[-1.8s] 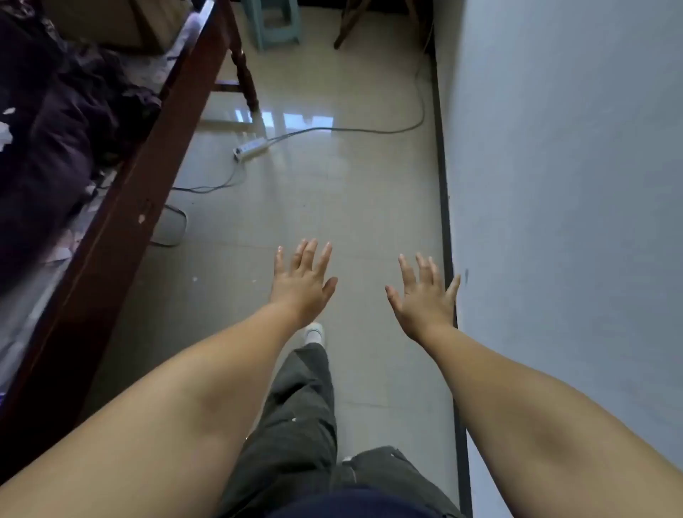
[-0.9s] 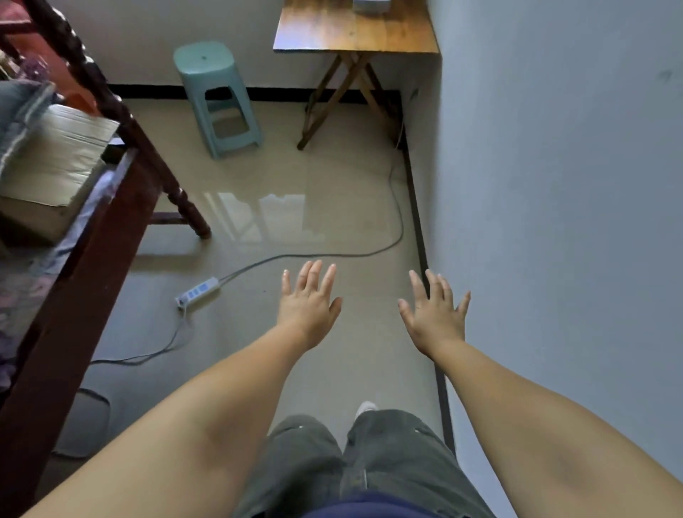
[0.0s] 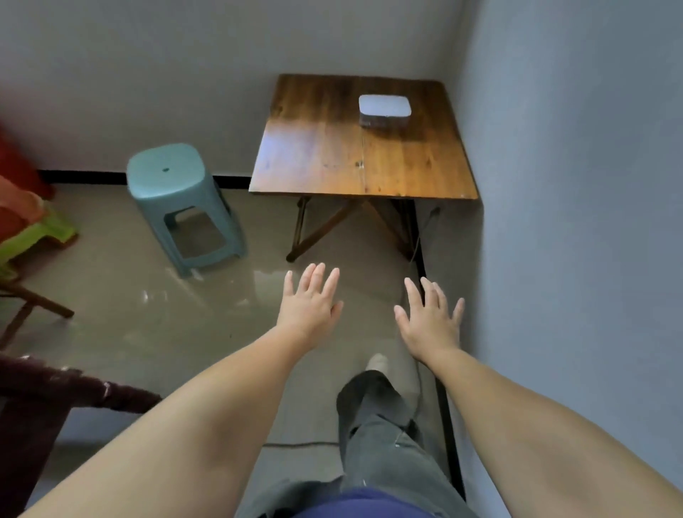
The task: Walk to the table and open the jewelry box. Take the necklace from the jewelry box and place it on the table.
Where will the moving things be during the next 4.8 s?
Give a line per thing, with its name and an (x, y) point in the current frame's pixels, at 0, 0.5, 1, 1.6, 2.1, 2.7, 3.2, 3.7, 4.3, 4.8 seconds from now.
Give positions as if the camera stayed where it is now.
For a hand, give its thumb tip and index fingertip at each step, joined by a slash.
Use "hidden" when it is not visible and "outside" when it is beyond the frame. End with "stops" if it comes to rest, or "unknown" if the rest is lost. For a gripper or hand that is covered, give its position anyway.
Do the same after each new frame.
silver necklace with pale heart pendant: hidden hidden hidden hidden (371, 104) (368, 109) hidden hidden (368, 58) (341, 69)
left hand: (340, 296)/(334, 264) (354, 161)/(344, 147) (363, 94)/(354, 97) (360, 93)/(367, 101) (363, 112)/(361, 108) (363, 113)/(360, 110) (363, 112)/(360, 110) (363, 114)/(359, 111) (369, 97)/(363, 88) (326, 93)/(327, 96)
right hand: (401, 304)/(409, 277) (406, 158)/(411, 144) (385, 113)/(390, 103) (387, 96)/(388, 95) (400, 87)/(406, 78) (369, 109)/(366, 114) (370, 113)/(367, 112) (371, 114)/(367, 114) (369, 77)/(365, 76) (359, 94)/(354, 94)

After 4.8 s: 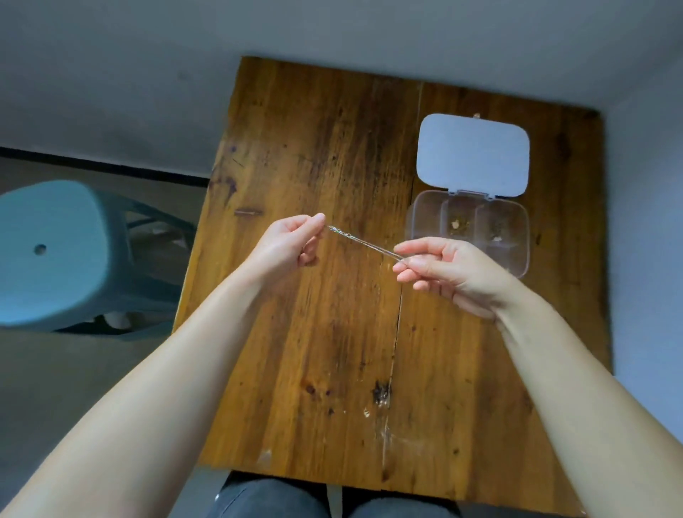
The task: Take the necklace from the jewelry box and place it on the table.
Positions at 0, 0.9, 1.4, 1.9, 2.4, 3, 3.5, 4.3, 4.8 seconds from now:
silver necklace with pale heart pendant: (363, 242) (267, 315) (263, 312) (278, 306) stops
gold necklace with red pendant: (458, 224) (458, 224) (458, 224) (458, 224) (447, 237) (426, 263) (321, 332) (334, 340) (334, 340)
left hand: (324, 216)/(323, 238) (290, 250)/(279, 249) (278, 244)/(267, 244) (365, 261)/(377, 228) (415, 256)/(413, 249) (400, 233)/(386, 257) (342, 291)/(331, 282) (419, 257)/(414, 253) (417, 255)/(414, 251)
right hand: (407, 264)/(394, 253) (264, 370)/(268, 368) (261, 386)/(260, 374) (449, 240)/(439, 232) (452, 224)/(455, 220) (446, 284)/(445, 271) (318, 377)/(322, 374) (509, 243)/(498, 241) (501, 242)/(495, 240)

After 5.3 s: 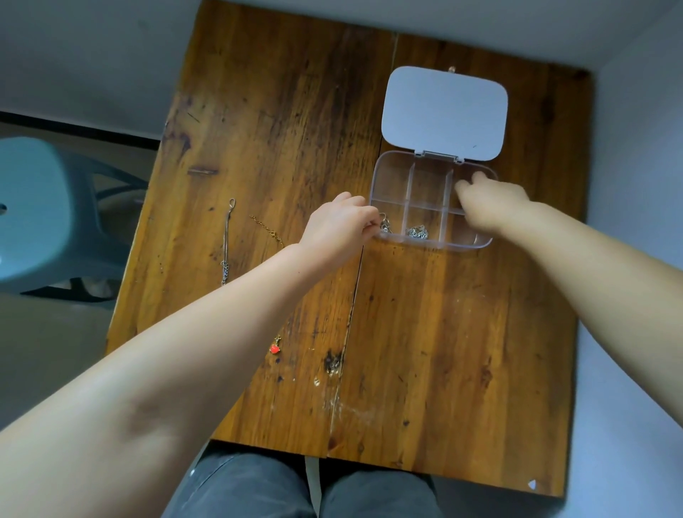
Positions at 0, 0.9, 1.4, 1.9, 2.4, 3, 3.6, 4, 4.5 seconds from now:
thin necklace with white flower pendant: hidden (452, 191) (333, 302) (315, 316) stops
silver necklace with round white pendant: (384, 224) (384, 224) (384, 224) (384, 224) (384, 224) (374, 221) (389, 308) (369, 334) (372, 322)
left hand: (378, 219)/(377, 215) (436, 215)/(444, 174) (337, 219)/(307, 233) (336, 263)/(325, 254) (366, 232)/(371, 199) (371, 224)/(372, 204) (400, 237)/(372, 251) (386, 279)/(384, 264) (380, 228)/(373, 220)
right hand: (480, 208)/(470, 193) (456, 181)/(441, 183) (346, 349)/(344, 350) (310, 373)/(313, 379) (409, 229)/(397, 217) (376, 224)/(377, 221) (392, 360)/(387, 356) (364, 378)/(362, 390) (432, 235)/(415, 220)

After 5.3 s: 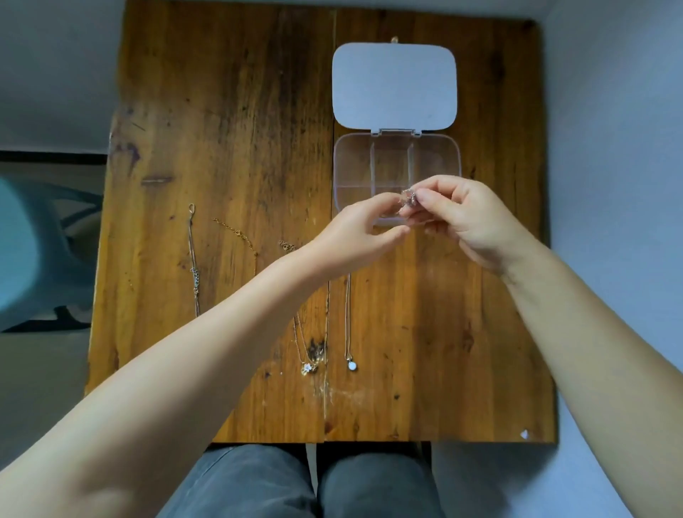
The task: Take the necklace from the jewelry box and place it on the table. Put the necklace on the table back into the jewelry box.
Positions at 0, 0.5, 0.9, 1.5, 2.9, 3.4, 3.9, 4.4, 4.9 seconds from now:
silver necklace with pale heart pendant: (195, 278) (195, 278) (195, 278) (195, 278) (196, 281) (327, 183) (356, 167) stops
gold necklace with red pendant: (255, 256) (255, 256) (255, 256) (255, 256) (255, 256) (255, 256) (255, 256) (259, 294) (265, 293)
fine silver necklace with small charm: (411, 200) (431, 256) (414, 321) (409, 320) (395, 313) stops
left hand: (406, 229)/(413, 212) (399, 219)/(394, 248) (412, 260)/(407, 268) (378, 270)/(378, 263) (184, 331)/(179, 335) (282, 196)/(277, 201) (334, 150)/(340, 151) (246, 261)/(256, 243) (255, 246)/(254, 248)
right hand: (415, 192)/(399, 199) (458, 275)/(448, 269) (412, 366)/(411, 359) (421, 370)/(421, 387) (202, 330)/(204, 324) (368, 142)/(361, 137) (375, 153)/(363, 147) (274, 340)/(271, 329) (269, 326)/(268, 325)

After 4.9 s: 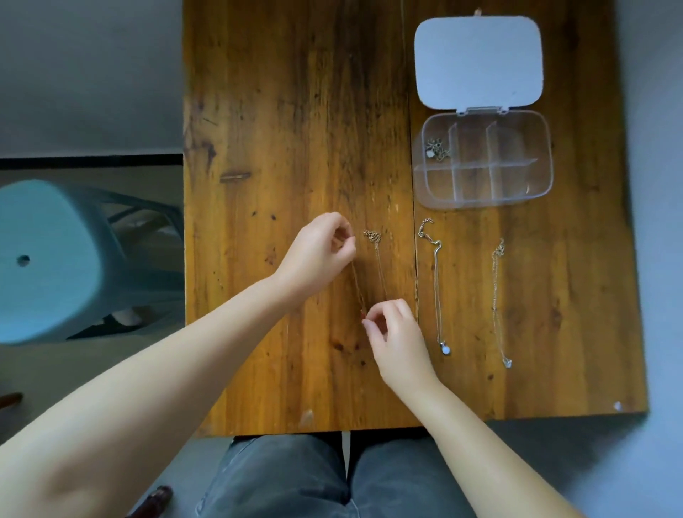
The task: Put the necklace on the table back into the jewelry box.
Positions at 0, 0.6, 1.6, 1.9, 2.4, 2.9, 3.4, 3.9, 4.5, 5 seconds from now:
gold necklace with red pendant: (357, 283) (511, 112) (473, 151) stops
silver necklace with round white pendant: (438, 284) (438, 284) (438, 284) (439, 289) (476, 219) (444, 187) (438, 192) stops
fine silver necklace with small charm: (496, 302) (496, 302) (496, 302) (496, 302) (496, 302) (496, 302) (497, 310) (526, 314) (532, 129) (540, 88)
left hand: (351, 237)/(350, 239) (503, 62)/(511, 65) (388, 223)/(396, 222) (422, 235)/(428, 220) (455, 171)/(459, 176) (442, 157)/(444, 163) (496, 249)/(511, 234) (532, 269)/(526, 270) (505, 141)/(506, 147) (517, 39)/(532, 42)
right hand: (367, 315)/(365, 315) (507, 133)/(501, 136) (446, 291)/(441, 285) (435, 339)/(444, 333) (508, 226)/(502, 225) (478, 166)/(472, 168) (505, 358)/(515, 349) (501, 323)/(521, 298) (561, 158)/(548, 148) (559, 133)/(538, 140)

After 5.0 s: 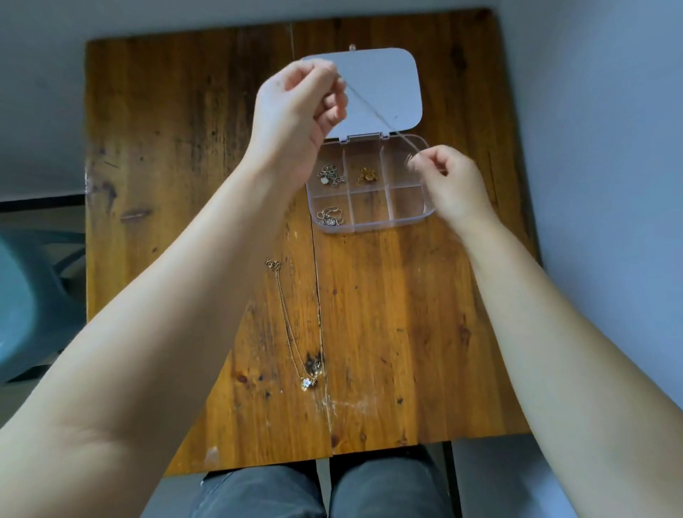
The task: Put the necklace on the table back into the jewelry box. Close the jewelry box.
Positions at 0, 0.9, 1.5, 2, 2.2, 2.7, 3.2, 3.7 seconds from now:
thin necklace with white flower pendant: (287, 320) (287, 320) (287, 320) (286, 324) (285, 325) (492, 308) (489, 302) (489, 302)
fine silver necklace with small charm: (379, 117) (376, 206) stops
left hand: (333, 77)/(340, 80) (332, 183)/(343, 189) (295, 193)/(300, 198) (269, 266)/(272, 264) (285, 264)/(282, 264) (488, 220)/(490, 224) (433, 176)/(435, 171) (310, 134)/(300, 111)
right hand: (418, 156)/(407, 163) (409, 183)/(398, 183) (385, 220)/(371, 224) (300, 389)/(306, 383) (318, 370)/(322, 362) (488, 360)/(488, 358) (505, 243)/(501, 238) (420, 101)/(421, 85)

